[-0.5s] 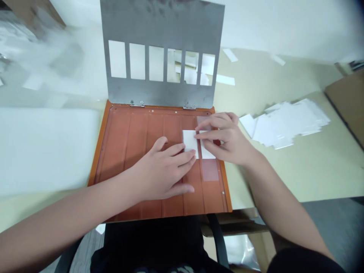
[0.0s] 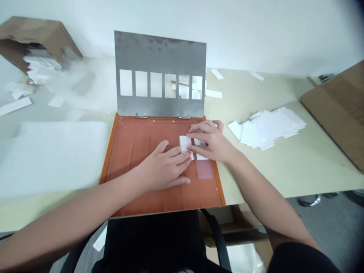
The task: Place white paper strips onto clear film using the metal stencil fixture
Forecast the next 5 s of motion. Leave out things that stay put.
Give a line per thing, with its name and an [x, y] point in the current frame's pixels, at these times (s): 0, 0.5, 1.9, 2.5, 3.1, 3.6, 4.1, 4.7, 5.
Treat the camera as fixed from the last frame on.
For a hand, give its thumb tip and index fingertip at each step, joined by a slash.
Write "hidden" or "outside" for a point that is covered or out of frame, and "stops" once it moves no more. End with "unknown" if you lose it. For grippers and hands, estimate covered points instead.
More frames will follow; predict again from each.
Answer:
film-wrapped white paper strip: [186, 147] [201, 136] [236, 129] stops
narrow clear film strip: [202, 152] [202, 152] [202, 152] [202, 152] [201, 146] [201, 144] [201, 141] stops
left hand: [190, 178]/[189, 160] [193, 182]/[191, 165] [187, 152]/[194, 149] [188, 153]/[197, 151] [194, 157]/[202, 152] [201, 163]/[204, 147] [195, 158]/[205, 142] [201, 160]/[201, 154] [208, 176]/[207, 159]
right hand: [188, 145]/[187, 140] [204, 128]/[201, 125] [202, 156]/[202, 137] [203, 158]/[209, 138] [204, 168]/[206, 148] [211, 150]/[211, 154] [205, 141]/[205, 146] stops

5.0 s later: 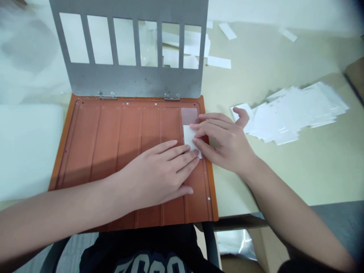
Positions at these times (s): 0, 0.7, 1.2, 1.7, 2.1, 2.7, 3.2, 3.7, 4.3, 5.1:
narrow clear film strip: [191, 133] [191, 133] [191, 133] [191, 133] [191, 133] [191, 134] [191, 134] [191, 137] [192, 141] hidden
right hand: [200, 136]/[196, 141] [200, 135]/[199, 142] [200, 135]/[199, 141] [201, 135]/[200, 140] [198, 136]/[189, 115] [197, 123]/[193, 110] [199, 122]/[196, 107] [200, 122]/[190, 128] [200, 135]/[199, 141] [201, 138]/[198, 146]

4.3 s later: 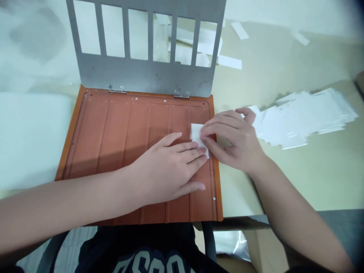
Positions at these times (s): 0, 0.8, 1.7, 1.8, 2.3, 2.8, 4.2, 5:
white paper strip: [200, 141] [199, 141] [200, 141] [200, 141] [200, 141] [200, 142] [198, 143] [216, 129]
left hand: [205, 184]/[205, 159] [207, 188]/[204, 158] [203, 188]/[203, 157] [204, 188]/[203, 157] [202, 188]/[203, 156] [202, 186]/[203, 158] [200, 189]/[201, 159] outside
right hand: [209, 134]/[206, 140] [210, 137]/[206, 145] [211, 135]/[204, 144] [211, 135]/[204, 144] [211, 136]/[204, 144] [213, 138]/[203, 145] [202, 138]/[200, 124] [214, 128]/[216, 109]

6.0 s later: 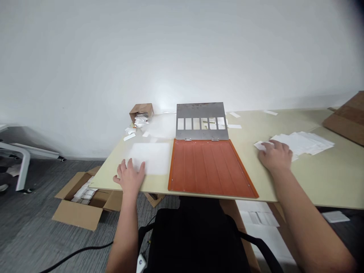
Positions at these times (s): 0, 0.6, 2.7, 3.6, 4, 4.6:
white paper strip: [261, 146] [266, 145] [263, 149] [269, 147] stops
left hand: [142, 162]/[131, 160] [151, 164]/[135, 161] [155, 163]/[144, 164] stops
right hand: [262, 149]/[261, 144] [266, 150]/[285, 137] [259, 149]/[264, 148] [262, 150]/[275, 145] [260, 147]/[274, 145] [268, 143]/[271, 147]

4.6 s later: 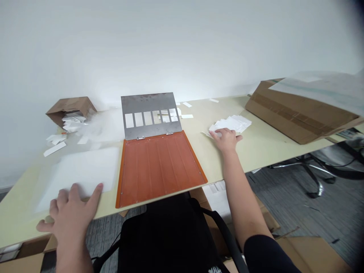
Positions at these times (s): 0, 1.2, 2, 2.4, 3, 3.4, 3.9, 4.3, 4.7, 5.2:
white paper strip: [214, 133] [208, 138] [214, 132] [209, 131] hidden hidden hidden hidden hidden hidden
large clear film sheet: [80, 175] [80, 175] [80, 175] [80, 175] [80, 175] [80, 175] [80, 179] [78, 164] [120, 135] [148, 106]
left hand: [98, 186]/[82, 186] [97, 187]/[82, 186] [98, 184]/[84, 185] [96, 184]/[81, 185] [95, 188]/[78, 186] [94, 190]/[80, 187] [92, 191]/[86, 188] [79, 176]/[70, 170] [132, 154]/[128, 141] [144, 128]/[135, 118]
right hand: [212, 131]/[215, 133] [209, 141]/[212, 139] [221, 130]/[220, 128] [209, 134]/[208, 128] [214, 131]/[214, 130] [215, 132]/[212, 129] [183, 145]/[180, 139] [155, 160]/[152, 151] [161, 119]/[162, 117] [167, 108]/[170, 107]

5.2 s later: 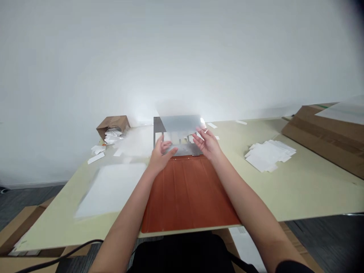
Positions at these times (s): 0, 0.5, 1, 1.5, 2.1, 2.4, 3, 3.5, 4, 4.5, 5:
large clear film sheet: [181, 127] [175, 138] [176, 143] [177, 145] [177, 146] stops
left hand: [176, 148]/[167, 137] [175, 155]/[177, 152] [177, 162]/[181, 163] [183, 166]/[182, 158] [179, 163]/[183, 162] [182, 165]/[182, 161] [180, 165]/[183, 164] stops
right hand: [198, 130]/[201, 128] [191, 146]/[191, 138] [182, 156]/[178, 156] [185, 154]/[181, 157] [188, 154]/[183, 158] [185, 157]/[183, 158] [187, 155]/[185, 159] stops

